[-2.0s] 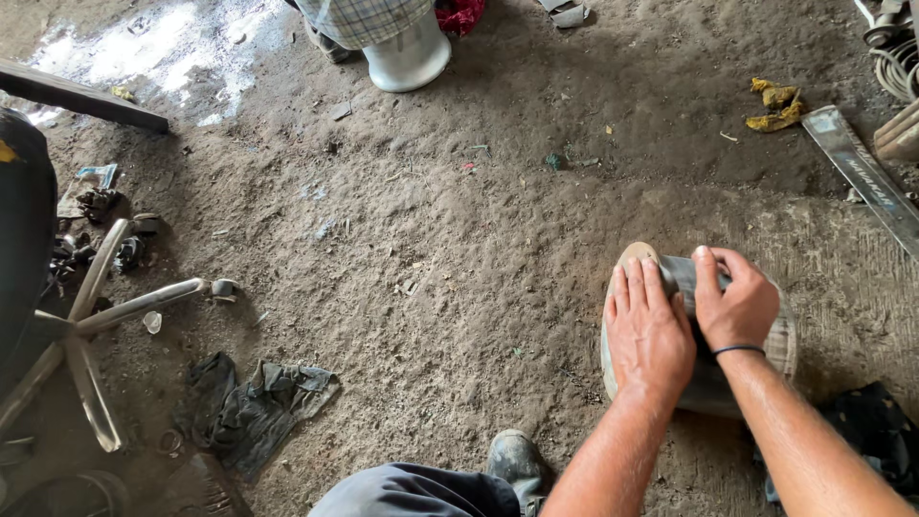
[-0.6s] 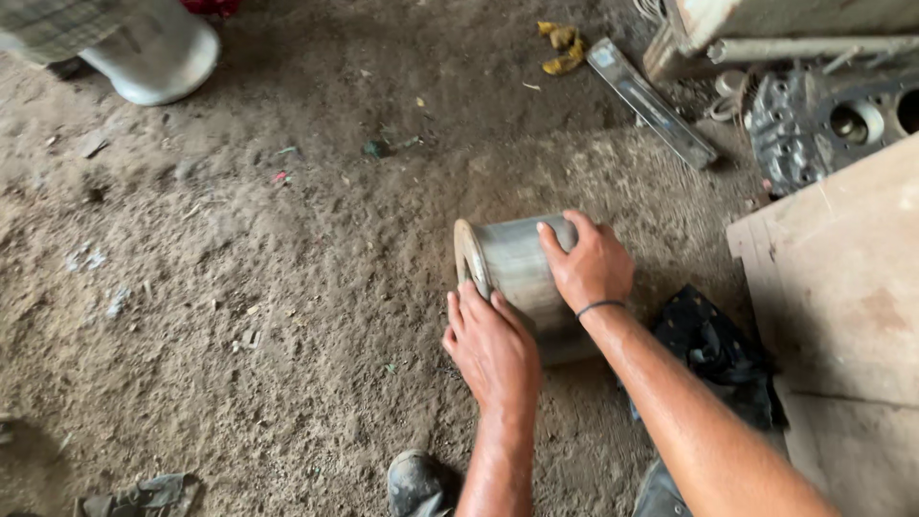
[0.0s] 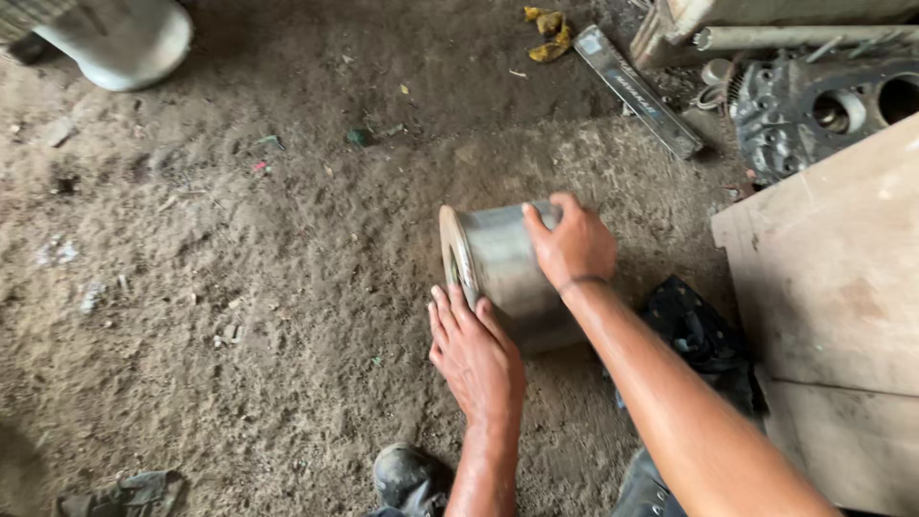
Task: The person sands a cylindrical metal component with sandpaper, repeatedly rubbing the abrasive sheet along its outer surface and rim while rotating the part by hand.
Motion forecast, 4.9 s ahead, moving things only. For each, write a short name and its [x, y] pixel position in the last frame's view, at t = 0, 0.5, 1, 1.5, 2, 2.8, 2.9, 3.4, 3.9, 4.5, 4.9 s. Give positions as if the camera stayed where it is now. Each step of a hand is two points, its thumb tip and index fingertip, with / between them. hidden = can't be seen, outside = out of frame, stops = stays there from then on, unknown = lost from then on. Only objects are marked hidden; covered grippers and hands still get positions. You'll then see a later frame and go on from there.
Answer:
flanged metal cylinder: [514, 279] [513, 258] [512, 273] [515, 269] [523, 275] [534, 278] stops
gray sandpaper piece: hidden [457, 254] [467, 287] [470, 291] [473, 296] [463, 281] [456, 275] [458, 288] [464, 300] [466, 307] [444, 262]
left hand: [481, 300]/[447, 281] [463, 258]/[443, 248] [477, 287]/[455, 271] [474, 280]/[474, 268] [461, 287]/[498, 278] [483, 301]/[517, 303] [484, 302]/[520, 305] [503, 301]/[503, 292] [480, 295]/[507, 296] [480, 292]/[506, 295] [472, 288]/[504, 292]
right hand: [526, 208]/[551, 203] [536, 203]/[560, 195] [526, 211]/[544, 198] [473, 262]/[482, 236] [469, 300]/[471, 283] [472, 308]/[472, 281] [464, 297]/[464, 267] [471, 309]/[461, 283] [471, 319]/[466, 295] [471, 325]/[475, 299] [451, 281]/[451, 257]

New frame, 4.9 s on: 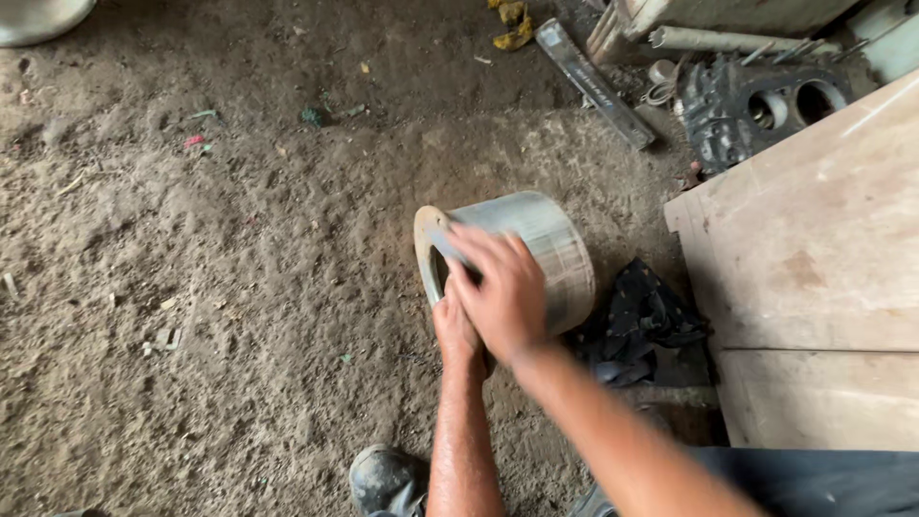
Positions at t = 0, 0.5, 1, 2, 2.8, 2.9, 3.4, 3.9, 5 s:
flanged metal cylinder: [508, 267] [508, 270] [510, 275] [506, 256] [512, 280] [513, 283] [516, 284] [516, 281] [511, 277]
gray sandpaper piece: [445, 244] [429, 217] [427, 214] [465, 270] [440, 231] [441, 232] [450, 235] [451, 237] [445, 226]
right hand: [453, 264]/[453, 240] [433, 218]/[431, 202] [433, 223]/[431, 204] [472, 289]/[465, 260] [440, 237]/[434, 218] [442, 239]/[435, 216] [450, 238]/[443, 217] [453, 244]/[444, 224] [448, 234]/[443, 210]

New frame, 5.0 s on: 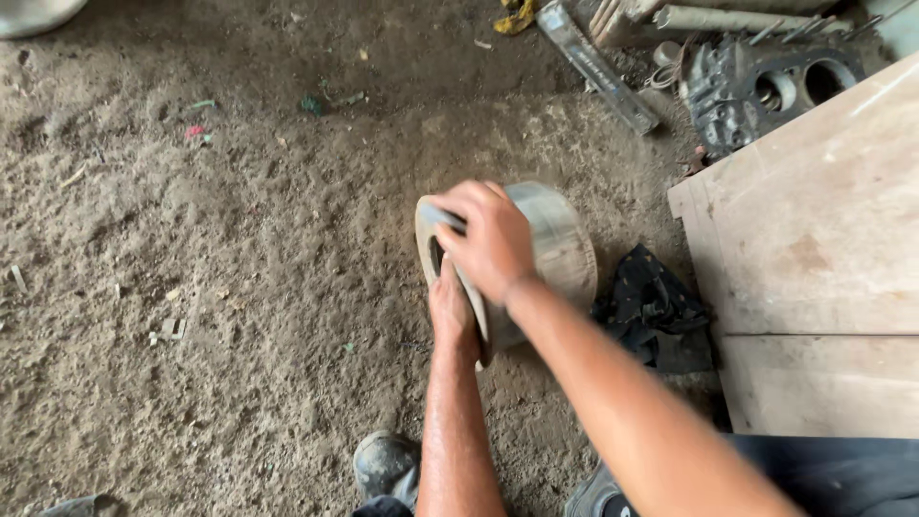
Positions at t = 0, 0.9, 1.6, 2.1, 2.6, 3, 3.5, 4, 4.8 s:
gray sandpaper piece: [439, 217] [471, 285] [453, 240] [465, 268] [461, 282] [446, 256] [434, 218] [464, 278] [457, 201]
left hand: [444, 259]/[475, 260] [445, 249]/[471, 252] [438, 246]/[457, 242] [432, 242]/[458, 251] [434, 243]/[461, 249] [438, 242]/[459, 248] [435, 241]/[462, 253] [447, 250]/[459, 243] [455, 264]/[483, 278]
right hand: [443, 224]/[437, 200] [473, 293]/[476, 264] [458, 254]/[454, 225] [459, 277]/[460, 249] [458, 293]/[462, 265] [454, 270]/[453, 244] [437, 226]/[431, 205] [467, 294]/[475, 272] [438, 207]/[449, 201]

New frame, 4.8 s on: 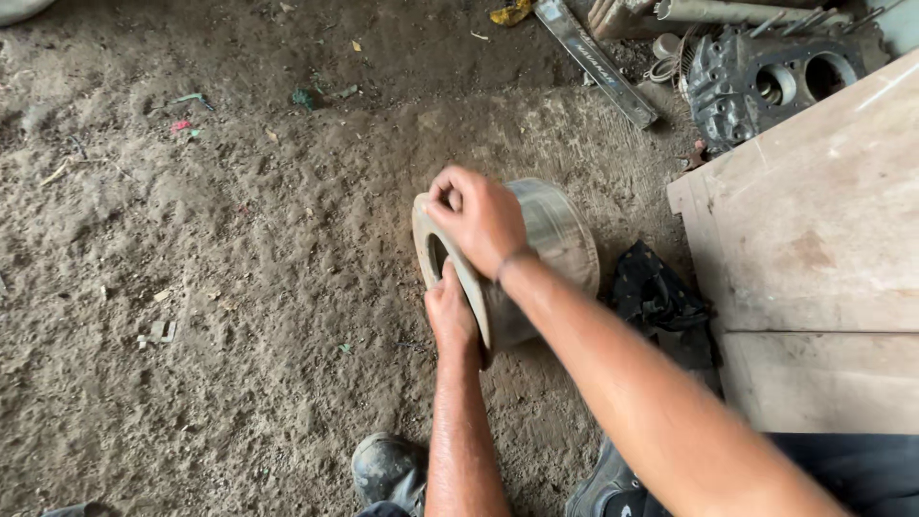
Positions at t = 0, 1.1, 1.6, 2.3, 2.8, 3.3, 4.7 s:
gray sandpaper piece: [449, 201] [428, 198] [436, 248] [437, 197] [448, 223] [461, 265] [415, 216]
left hand: [448, 265]/[476, 278] [436, 267]/[466, 275] [436, 263]/[458, 265] [444, 264]/[473, 275] [443, 268]/[473, 282] [448, 273]/[475, 287] [443, 292]/[464, 287]
right hand: [431, 207]/[441, 202] [418, 205]/[423, 201] [436, 251]/[434, 243] [425, 210]/[435, 206] [435, 231]/[450, 224] [456, 257]/[462, 253] [404, 222]/[418, 218]

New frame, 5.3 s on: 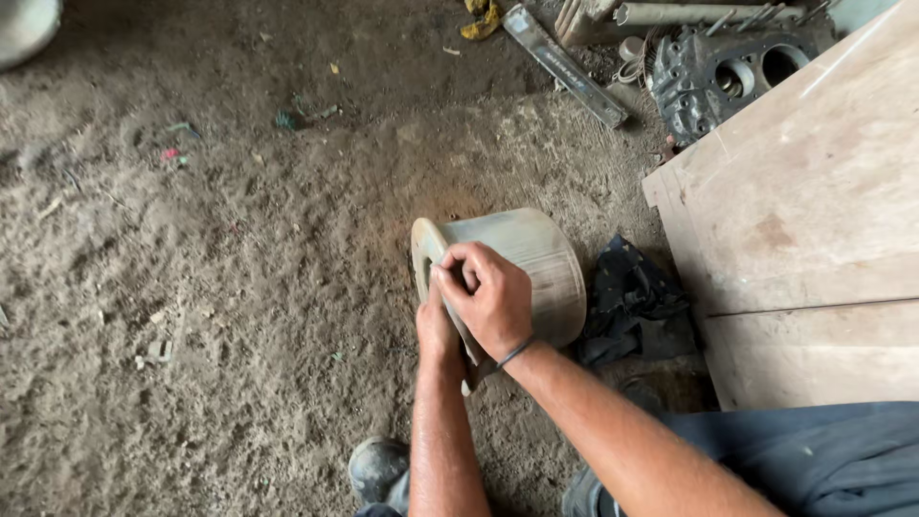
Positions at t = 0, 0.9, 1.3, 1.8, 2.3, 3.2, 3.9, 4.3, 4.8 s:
flanged metal cylinder: [501, 290] [498, 252] [501, 257] [495, 253] [491, 252] [486, 242] [489, 249] stops
gray sandpaper piece: [451, 273] [451, 262] [420, 202] [415, 197] [423, 207] [454, 272] [449, 283] [418, 220] [412, 207]
left hand: [429, 276]/[459, 286] [443, 264]/[473, 282] [446, 271]/[478, 276] [441, 263]/[471, 272] [436, 262]/[465, 269] [433, 258]/[463, 270] [437, 267]/[465, 270] [434, 266]/[465, 269] [431, 255]/[461, 266]
right hand: [440, 268]/[449, 263] [446, 267]/[458, 266] [417, 211]/[424, 203] [410, 198]/[425, 196] [417, 210]/[432, 207] [438, 270]/[451, 267] [445, 277]/[446, 267] [411, 212]/[416, 199] [405, 203]/[418, 199]

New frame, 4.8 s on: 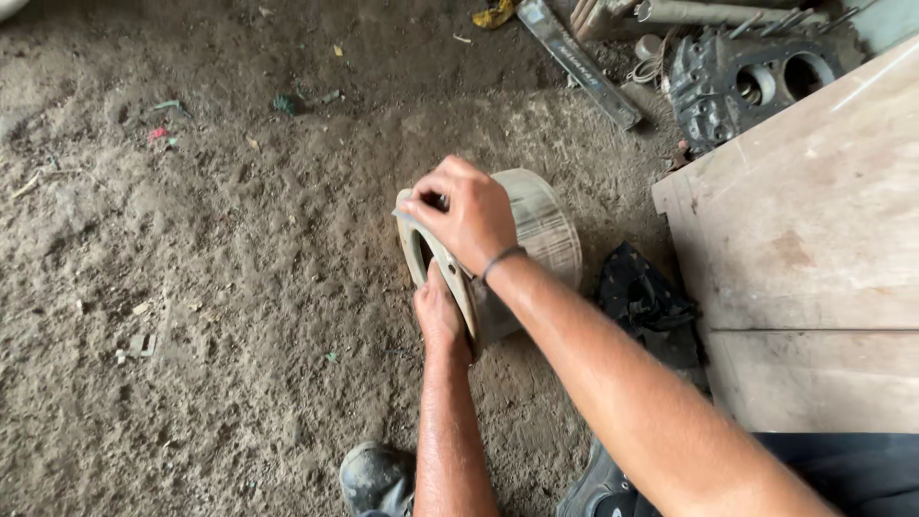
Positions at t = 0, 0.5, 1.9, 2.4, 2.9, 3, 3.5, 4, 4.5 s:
flanged metal cylinder: [492, 258] [494, 254] [491, 252] [489, 260] [494, 260] [491, 260] [493, 256] [484, 246] [484, 279]
gray sandpaper piece: [414, 208] [417, 217] [436, 259] [405, 212] [403, 202] [403, 207] [407, 203] [439, 274] [408, 260]
left hand: [430, 257]/[461, 269] [433, 258]/[465, 273] [436, 265]/[463, 271] [432, 269]/[463, 281] [432, 267]/[463, 277] [431, 266]/[462, 277] [430, 259]/[462, 268] [433, 270]/[455, 270] [426, 285]/[456, 285]
right hand: [407, 203]/[422, 199] [419, 216]/[416, 196] [441, 268]/[450, 244] [411, 215]/[411, 201] [406, 204]/[408, 194] [408, 206]/[409, 191] [407, 195]/[409, 181] [448, 290]/[454, 267] [409, 265]/[413, 253]

